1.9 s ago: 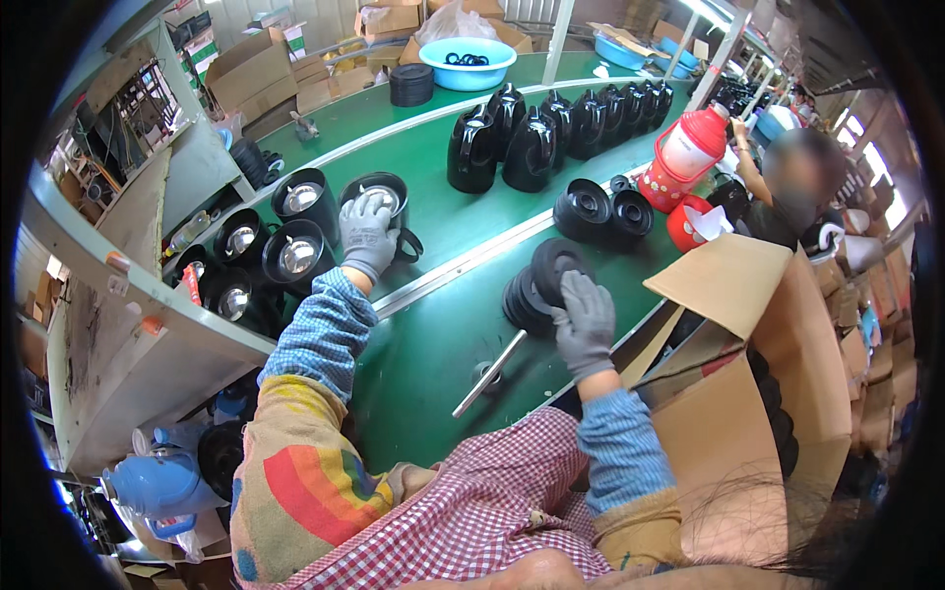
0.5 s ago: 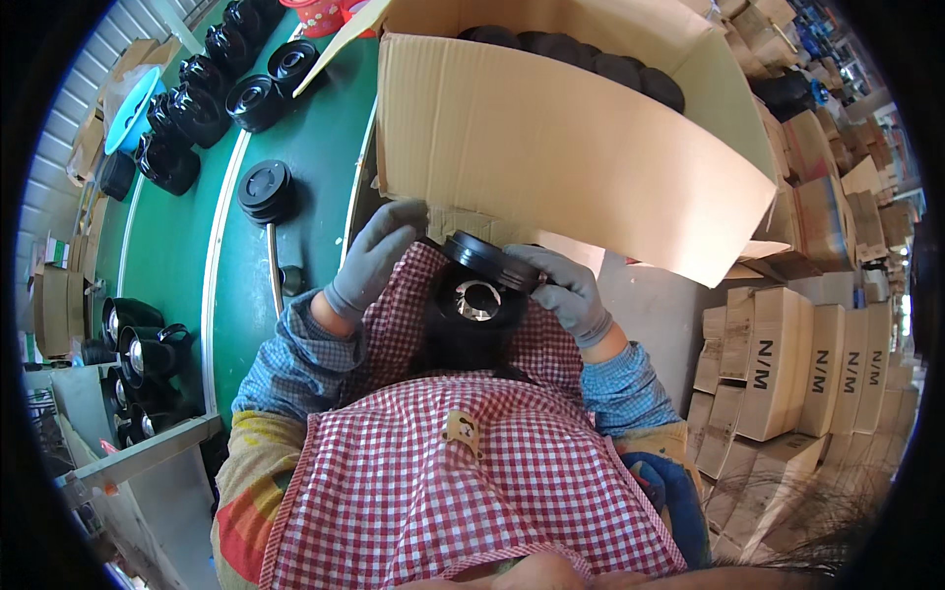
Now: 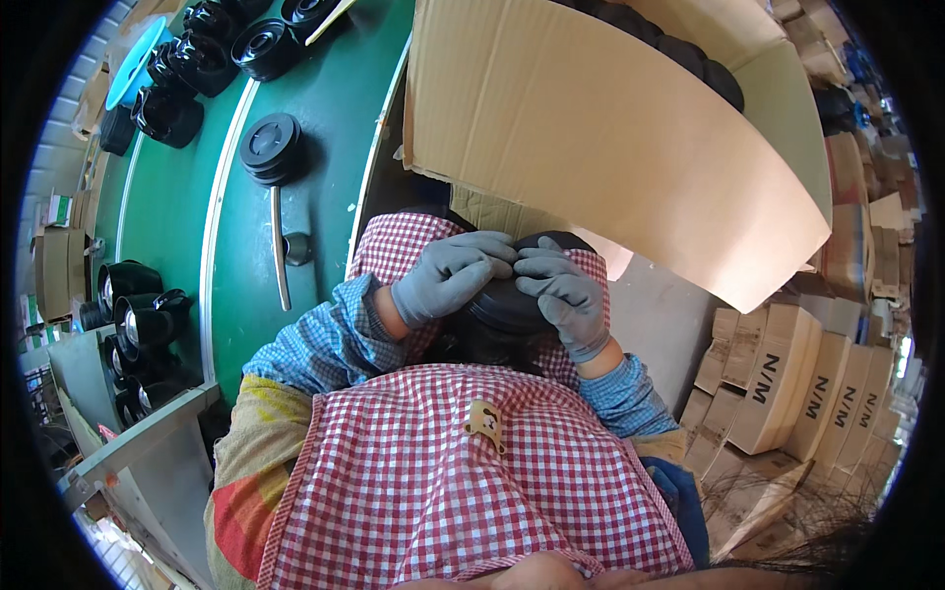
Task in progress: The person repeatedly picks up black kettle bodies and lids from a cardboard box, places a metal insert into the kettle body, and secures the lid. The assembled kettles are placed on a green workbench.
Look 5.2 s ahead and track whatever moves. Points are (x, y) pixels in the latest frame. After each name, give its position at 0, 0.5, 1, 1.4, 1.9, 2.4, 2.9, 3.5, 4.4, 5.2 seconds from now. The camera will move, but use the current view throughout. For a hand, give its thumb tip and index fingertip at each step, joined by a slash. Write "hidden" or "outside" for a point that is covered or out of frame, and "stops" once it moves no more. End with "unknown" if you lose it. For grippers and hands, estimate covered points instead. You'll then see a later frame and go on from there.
round black lid: (509, 295) (508, 296) (525, 303) (507, 283) (489, 287) (494, 291) (511, 284) (511, 284) (486, 284) (497, 287)
metal T-handle wrench: (282, 248) (282, 248) (282, 248) (282, 248) (282, 248) (282, 248) (282, 248) (282, 248) (282, 248) (351, 242)
left hand: (487, 267)/(504, 274) (489, 275)/(506, 276) (512, 348)/(531, 256) (506, 312)/(513, 224) (507, 238)/(512, 225) (544, 261)/(558, 241) (514, 259)/(534, 247) (536, 261)/(564, 246) (522, 253)/(539, 239) (311, 288)/(323, 244)
right hand: (538, 304)/(522, 291) (530, 292)/(522, 293) (542, 273)/(521, 237) (531, 301)/(515, 262) (476, 359)/(459, 272) (481, 345)/(452, 269) (492, 324)/(468, 253) (492, 339)/(456, 274) (495, 333)/(455, 276) (504, 280)/(497, 195)

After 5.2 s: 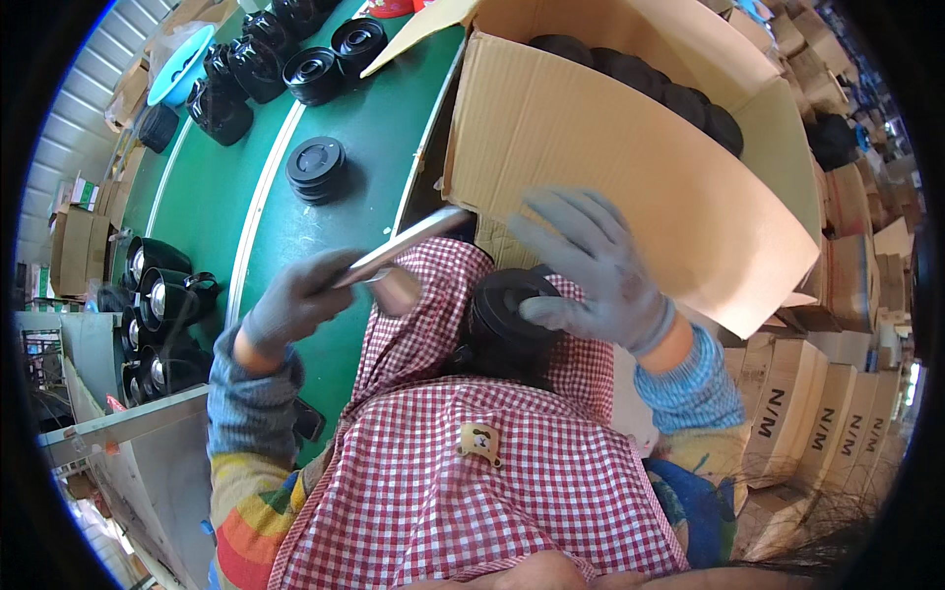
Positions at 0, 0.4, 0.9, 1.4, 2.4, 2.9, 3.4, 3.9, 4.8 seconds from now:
round black lid: (517, 304) (517, 304) (526, 299) (518, 299) (524, 286) (519, 298) (515, 308) (515, 308) (525, 318)
metal T-handle wrench: (394, 258) (539, 269) (538, 273) (528, 277) (532, 269) (563, 282) (583, 278) (561, 289) (547, 293)
left hand: (351, 296)/(366, 259) (507, 274)/(525, 248) (508, 277)/(523, 255) (540, 266)/(536, 264) (579, 384)/(558, 362) (506, 306)/(486, 323) (450, 365)/(441, 338) (449, 367)/(441, 355) (516, 261)/(530, 254)
right hand: (529, 294)/(527, 224) (560, 287)/(564, 262) (559, 304)/(568, 283) (532, 326)/(497, 280) (515, 247)/(522, 271) (550, 316)/(562, 294) (599, 275)/(579, 292) (580, 297)/(580, 289) (559, 324)/(561, 282)

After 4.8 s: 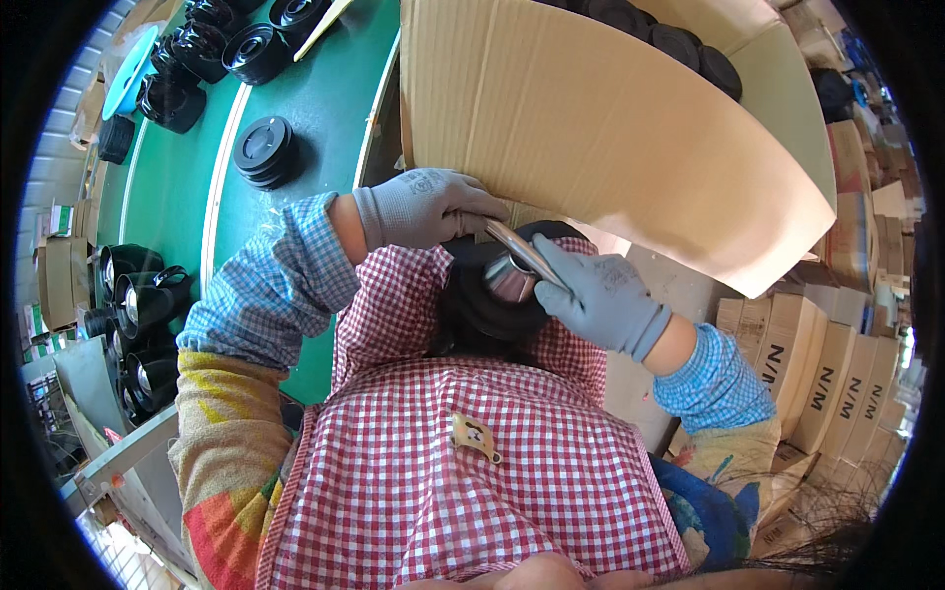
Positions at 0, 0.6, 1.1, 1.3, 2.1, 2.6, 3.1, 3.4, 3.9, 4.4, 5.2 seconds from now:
black kettle body: (492, 317) (492, 317) (492, 317) (492, 317) (425, 291) (142, 185) (147, 144) (155, 137) stops
black kettle body: (130, 265) (130, 265) (130, 265) (130, 265) (130, 265) (130, 265) (130, 265) (130, 265) (115, 221) (358, 195) (505, 316)
round black lid: (499, 288) (480, 274) (494, 265) (492, 260) (484, 240) (178, 170) hidden hidden hidden hidden hidden
round black lid: (263, 146) (263, 146) (263, 146) (263, 146) (263, 146) (263, 146) (263, 146) (260, 150) (250, 118) (655, 201) (559, 240)
metal T-handle wrench: (520, 260) (499, 255) (517, 260) (519, 245) (576, 285) (297, 242) (300, 249) (266, 247) stops
left hand: (482, 225)/(499, 215) (503, 217)/(480, 225) (556, 237)/(528, 235) (563, 227)/(542, 229) (384, 310)/(376, 297) (165, 187)/(163, 180) (178, 145)/(182, 146) (118, 213)/(113, 220) (111, 226)/(106, 210) (302, 261)/(292, 238) (438, 305)/(464, 300)
right hand: (537, 293)/(537, 244) (504, 382)/(483, 359) (446, 369)/(467, 357) (435, 338)/(464, 335) (625, 298)/(586, 326) (297, 346)/(313, 320) (314, 332)/(321, 317) (283, 196)/(255, 173) (268, 154)/(246, 118) (650, 279)/(672, 223) (574, 288)/(579, 247)

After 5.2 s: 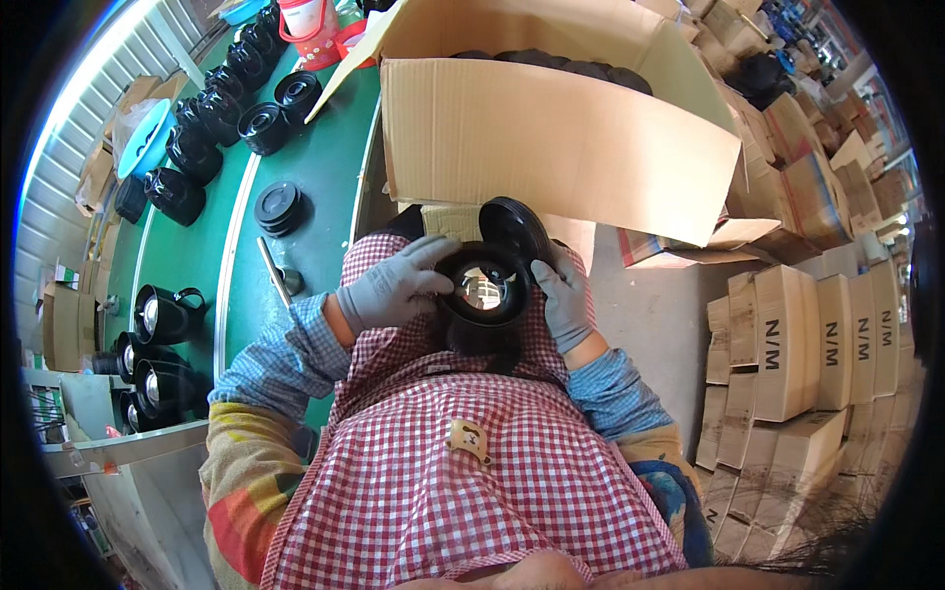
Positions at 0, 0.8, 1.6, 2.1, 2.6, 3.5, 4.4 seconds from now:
black kettle body: (483, 299) (467, 301) (460, 271) stops
round black lid: (515, 233) (523, 226) (477, 257) (476, 259) (477, 250) stops
left hand: (427, 299)/(446, 287) (439, 260)/(470, 244) (458, 241)/(476, 252) (463, 255)/(475, 258) (462, 267)/(473, 249) (453, 263)/(469, 255) (476, 296)/(478, 228)
right hand: (534, 263)/(532, 235) (546, 268)/(547, 230) (503, 271)/(489, 258) (497, 268)/(496, 271) (496, 289)/(486, 250) (484, 298)/(481, 259) (507, 287)/(486, 258)

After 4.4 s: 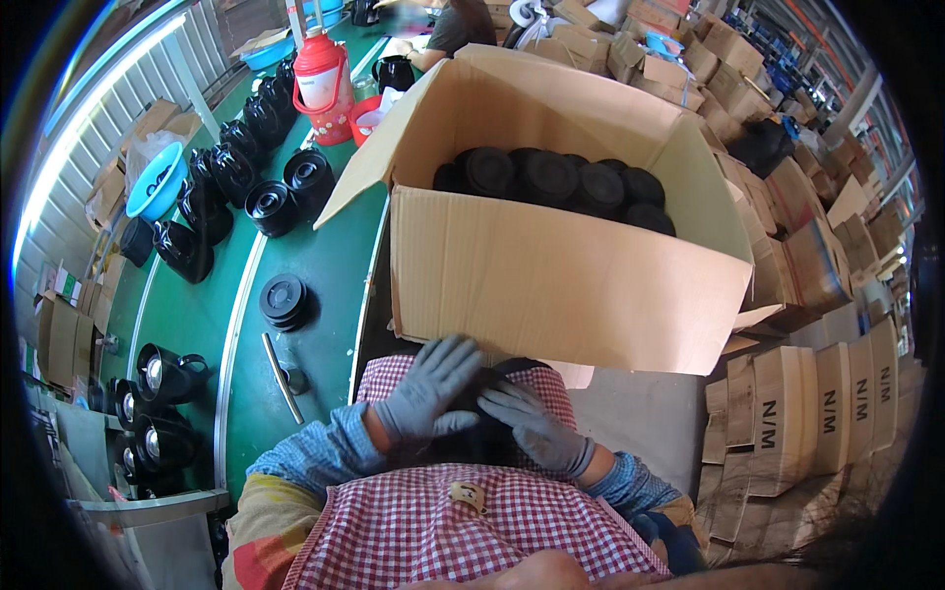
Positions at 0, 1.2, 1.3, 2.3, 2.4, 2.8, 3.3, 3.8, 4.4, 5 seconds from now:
round black lid: (480, 395) hidden hidden (476, 404) (461, 406) (475, 405) (475, 405) (476, 407) (471, 391) (453, 390)
metal T-handle wrench: (283, 379) (283, 379) (283, 379) (283, 379) (283, 379) (278, 374) (447, 373) (476, 380) (480, 371) (464, 378)
left hand: (482, 436)/(486, 367) (486, 387)/(502, 365) (482, 389)/(500, 367) (491, 399)/(506, 392) (506, 383)/(514, 384) (301, 381)/(274, 361) (417, 387)/(439, 360) (445, 380)/(467, 366) (511, 356)/(502, 366) (530, 448)/(541, 425)
right hand: (511, 424)/(492, 393) (445, 442)/(412, 400) (447, 437)/(417, 395) (504, 445)/(461, 410) (479, 464)/(439, 430) (511, 404)/(503, 362) (475, 386)/(462, 347) (501, 399)/(495, 371) (463, 464)/(415, 416) (537, 299)/(461, 301)

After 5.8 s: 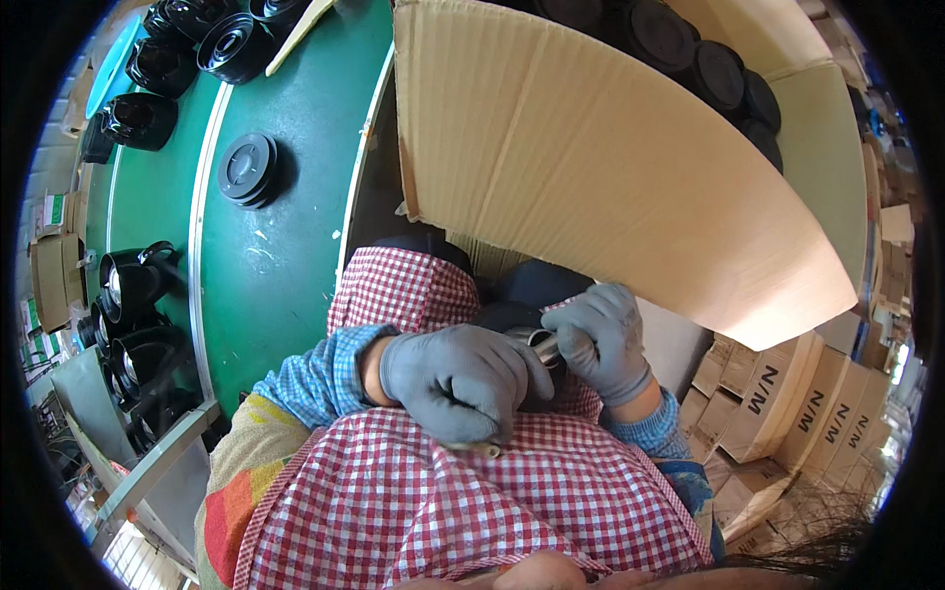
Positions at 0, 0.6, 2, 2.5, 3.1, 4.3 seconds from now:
black kettle body: (514, 336) (514, 336) (154, 102) (164, 103) stops
black kettle body: (136, 280) (136, 280) (136, 280) (133, 268) (114, 285) (497, 392)
round black lid: (520, 327) (504, 289) hidden hidden hidden hidden
round black lid: (247, 165) (247, 165) (247, 165) (268, 161) (422, 276) (534, 364)
metal T-handle wrench: (537, 344) (605, 299) (250, 284) (255, 276) stops
left hand: (492, 443)/(495, 441) (426, 393)/(413, 367) (182, 116)/(187, 108) (157, 282)/(130, 280) (162, 312)/(133, 315) (482, 324)/(519, 303)
right hand: (547, 329)/(559, 325) (630, 264)/(582, 265) (289, 276)/(277, 259) (298, 195)/(274, 152) (457, 349)/(466, 281) (566, 390)/(550, 337)

